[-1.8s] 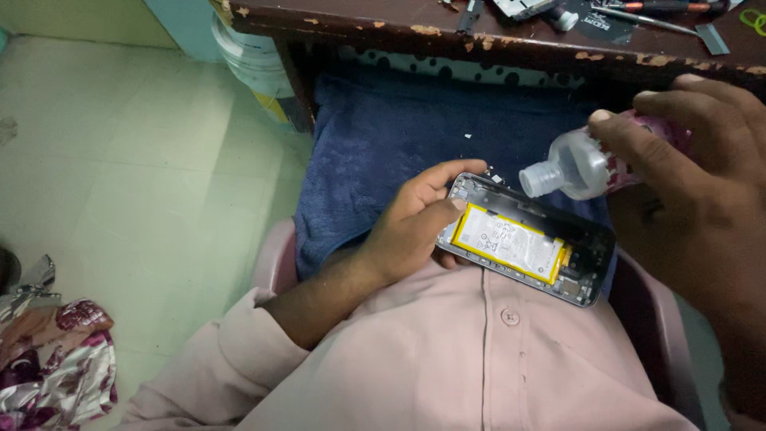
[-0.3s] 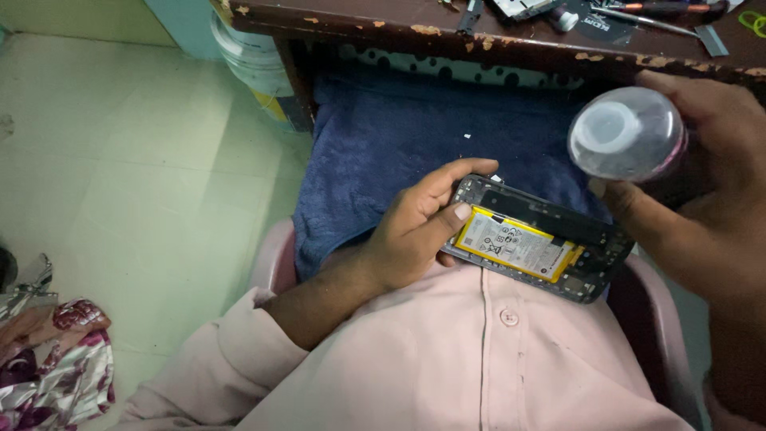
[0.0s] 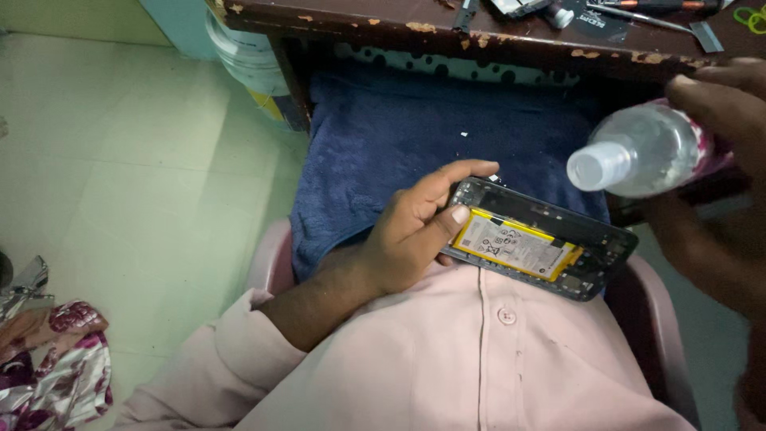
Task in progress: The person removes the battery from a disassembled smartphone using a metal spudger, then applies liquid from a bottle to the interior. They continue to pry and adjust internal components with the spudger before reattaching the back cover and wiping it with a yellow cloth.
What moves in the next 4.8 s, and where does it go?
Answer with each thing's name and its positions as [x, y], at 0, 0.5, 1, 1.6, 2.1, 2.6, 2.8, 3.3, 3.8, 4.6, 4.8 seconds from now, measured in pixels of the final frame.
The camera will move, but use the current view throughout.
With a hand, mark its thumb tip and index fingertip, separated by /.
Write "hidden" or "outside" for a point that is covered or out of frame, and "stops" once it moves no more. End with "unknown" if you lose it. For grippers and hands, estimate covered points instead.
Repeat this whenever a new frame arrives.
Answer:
disassembled smartphone frame: [539, 239] [528, 233] [528, 233] [534, 234] [533, 237] [525, 237] [524, 239] [516, 234] [510, 227] [523, 228] [525, 230]
yellow-edged phone battery: [515, 245] [508, 238] [508, 240] [512, 240] [509, 242] [506, 243] [506, 246] [500, 239] [494, 231] [506, 232] [505, 233]
clear bottle with pink label: [656, 147] [697, 163] [696, 166] [689, 151] [627, 144] [579, 146] [577, 146] outside outside outside outside
left hand: [464, 210]/[488, 168] [458, 201]/[482, 161] [455, 200]/[479, 161] [460, 205]/[485, 164] [462, 207]/[485, 165] [458, 209]/[482, 166] [459, 212]/[482, 169] [452, 204]/[474, 165] [448, 195]/[467, 161] [456, 196]/[476, 160] [455, 196]/[477, 159]
right hand: [631, 188]/[683, 90] [707, 185]/[701, 123] [704, 176]/[692, 128] [639, 201]/[681, 105] [631, 163]/[631, 90] [572, 184]/[566, 112] [595, 165]/[584, 97] [710, 58]/outside outside [648, 114]/[656, 76] [576, 194]/[583, 157]

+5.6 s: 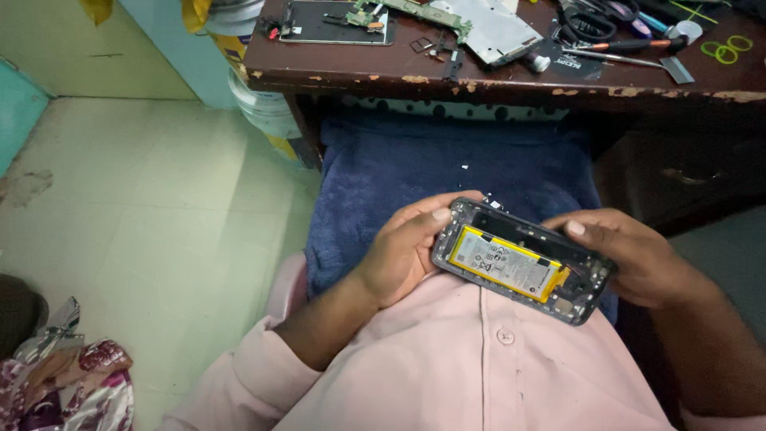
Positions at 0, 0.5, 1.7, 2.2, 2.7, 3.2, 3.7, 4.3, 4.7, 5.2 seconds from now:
disassembled smartphone frame: [523, 261] [523, 264] [509, 262] [512, 263] [498, 236] [412, 211] [428, 235] [428, 238] [435, 236] [473, 263]
yellow-edged phone battery: [503, 262] [505, 266] [493, 264] [496, 265] [482, 237] [397, 201] [411, 221] [411, 226] [421, 224] [460, 249]
metal spudger: [615, 57] [615, 57] [615, 57] [615, 57] [615, 57] [615, 57] [597, 52] [654, 4] [632, 81] [619, 195]
left hand: [446, 215]/[478, 197] [413, 186]/[427, 158] [327, 189]/[312, 178] [317, 199]/[316, 166] [463, 276]/[474, 201] [340, 166]/[431, 158] [362, 166]/[455, 184] [366, 168]/[457, 186] [382, 168]/[459, 169] [401, 168]/[517, 210]
right hand: [571, 224]/[536, 241] [570, 230]/[540, 249] [554, 230]/[522, 246] [558, 229]/[525, 248] [545, 207]/[511, 222] [575, 131]/[568, 122] [626, 54]/[619, 35] outside [656, 69]/[644, 71] [622, 196]/[630, 184]

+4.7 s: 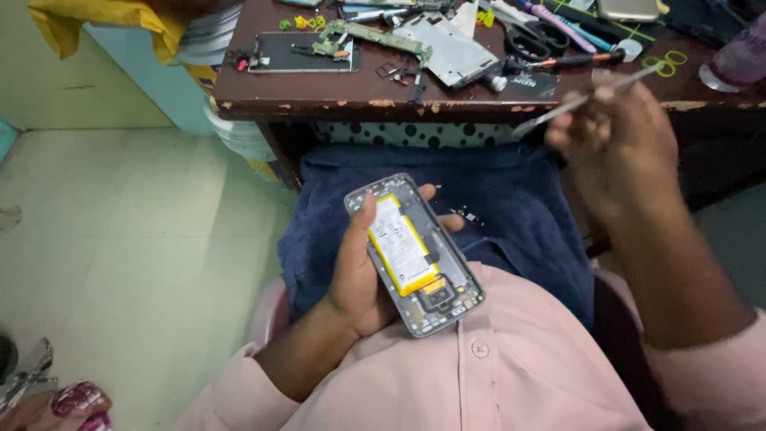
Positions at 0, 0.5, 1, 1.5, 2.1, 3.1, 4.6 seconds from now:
disassembled smartphone frame: [414, 255] [452, 281] [443, 289] [440, 295] [437, 295] [436, 295] [429, 289]
yellow-edged phone battery: [400, 244] [439, 268] [431, 271] [430, 277] [426, 275] [426, 274] [419, 263]
metal spudger: [590, 97] [582, 209] [557, 223] [552, 241] [545, 242] [538, 252] [504, 264]
left hand: [358, 191]/[434, 188] [376, 191]/[492, 226] [379, 196]/[489, 223] [399, 199]/[491, 238] [399, 199]/[490, 235] [400, 200]/[492, 240] [392, 196]/[486, 234]
right hand: [610, 86]/[600, 87] [587, 210]/[593, 198] [544, 220]/[550, 216] [535, 233]/[546, 243] [536, 230]/[543, 237] [537, 248]/[543, 247] [516, 255]/[521, 258]

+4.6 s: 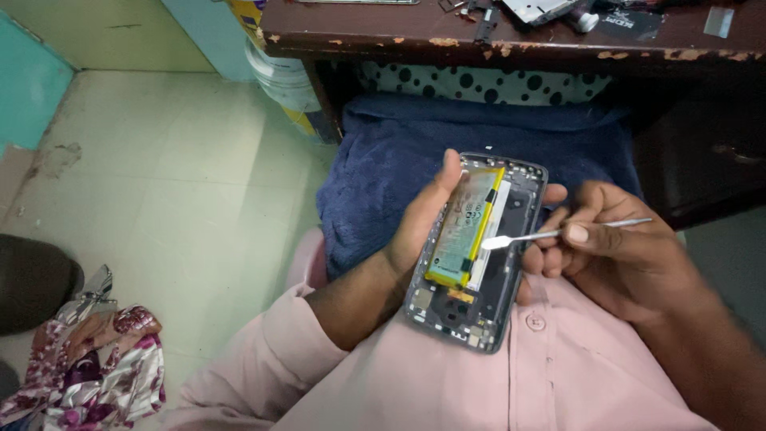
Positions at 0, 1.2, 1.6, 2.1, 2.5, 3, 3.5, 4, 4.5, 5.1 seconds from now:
disassembled smartphone frame: [476, 253] [482, 239] [482, 239] [476, 240] [475, 241] [469, 240] [461, 239] [457, 238] [465, 212] [542, 221]
yellow-edged phone battery: [466, 226] [467, 217] [461, 213] [457, 213] [458, 219] [473, 215] [411, 14] [385, 25] [377, 19] [377, 19]
metal spudger: [566, 232] [596, 217] [546, 202] [506, 200] [461, 225] [481, 205] [394, 22] [377, 42] [587, 190] [702, 165]
left hand: [444, 151]/[548, 198] [447, 149]/[527, 181] [435, 148]/[516, 181] [428, 149]/[513, 178] [433, 145]/[497, 167] [420, 155]/[495, 193] [412, 156]/[500, 199] [418, 156]/[495, 198] [447, 181]/[466, 146] [405, 150]/[540, 161]
right hand: [578, 225]/[583, 228] [575, 216]/[586, 215] [538, 204]/[541, 202] [487, 236]/[452, 187] [472, 249]/[440, 218] [479, 235]/[455, 215] [387, 37]/[392, 26] [382, 56]/[369, 43] [568, 198]/[549, 210] [639, 179]/[618, 174]

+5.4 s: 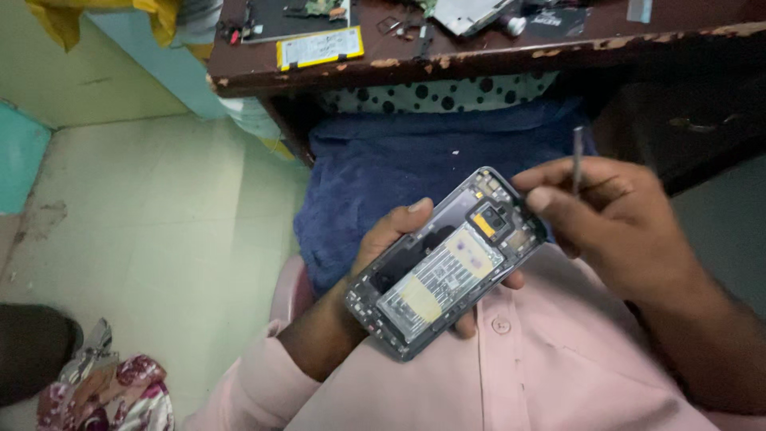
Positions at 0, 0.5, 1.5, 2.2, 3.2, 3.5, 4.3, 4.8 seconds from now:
disassembled smartphone frame: [446, 263] [441, 264] [438, 268] [438, 269] [427, 262] [428, 262] [421, 258] [421, 259]
metal spudger: [577, 182] [630, 178] [609, 171] [604, 168] [599, 194] [598, 205] [591, 231] [575, 236]
left hand: [420, 194]/[502, 223] [418, 203]/[496, 226] [419, 204]/[482, 208] [419, 200]/[485, 220] [404, 194]/[483, 198] [400, 198]/[478, 212] [389, 198]/[460, 175] [389, 198]/[449, 167]
right hand: [543, 190]/[521, 192] [695, 122]/[629, 169] [603, 174]/[594, 168] [593, 175]/[593, 157] [577, 198]/[587, 179] [567, 205]/[585, 189] [545, 218]/[562, 209] [536, 226]/[553, 217]

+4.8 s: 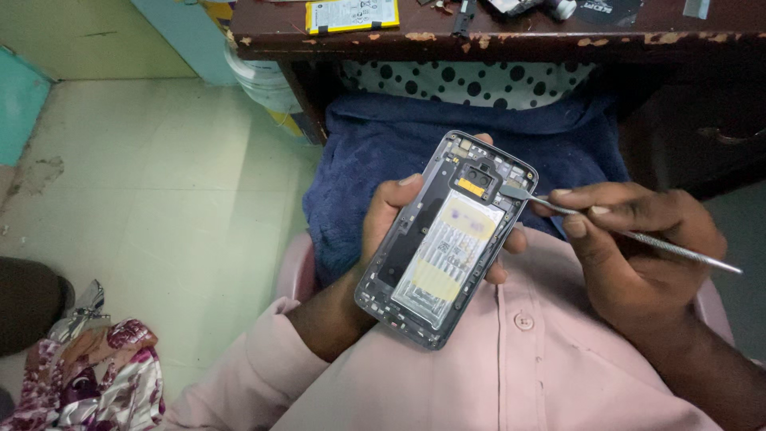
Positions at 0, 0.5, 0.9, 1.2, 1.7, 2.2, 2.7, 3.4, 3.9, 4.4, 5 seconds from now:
disassembled smartphone frame: [446, 241] [447, 243] [446, 243] [445, 245] [446, 247] [448, 244] [449, 244] [457, 242] [465, 252] stops
metal spudger: [620, 230] [623, 218] [621, 214] [624, 208] [626, 210] [625, 230] [625, 229] [616, 240] [603, 239] [603, 234] [599, 234]
left hand: [420, 173]/[486, 146] [422, 173]/[488, 150] [420, 176]/[489, 157] [423, 177]/[491, 161] [427, 177]/[496, 165] [428, 175]/[497, 156] [426, 175]/[501, 167] [430, 176]/[490, 164] [434, 211]/[480, 150] stops
right hand: [576, 216]/[597, 207] [586, 218]/[604, 206] [584, 214]/[603, 212] [588, 214]/[602, 212] [589, 217]/[604, 210] [585, 226]/[608, 215] [579, 224]/[594, 212] [569, 226]/[583, 219] [559, 228]/[573, 224] [562, 224]/[575, 217] [563, 227]/[576, 224]

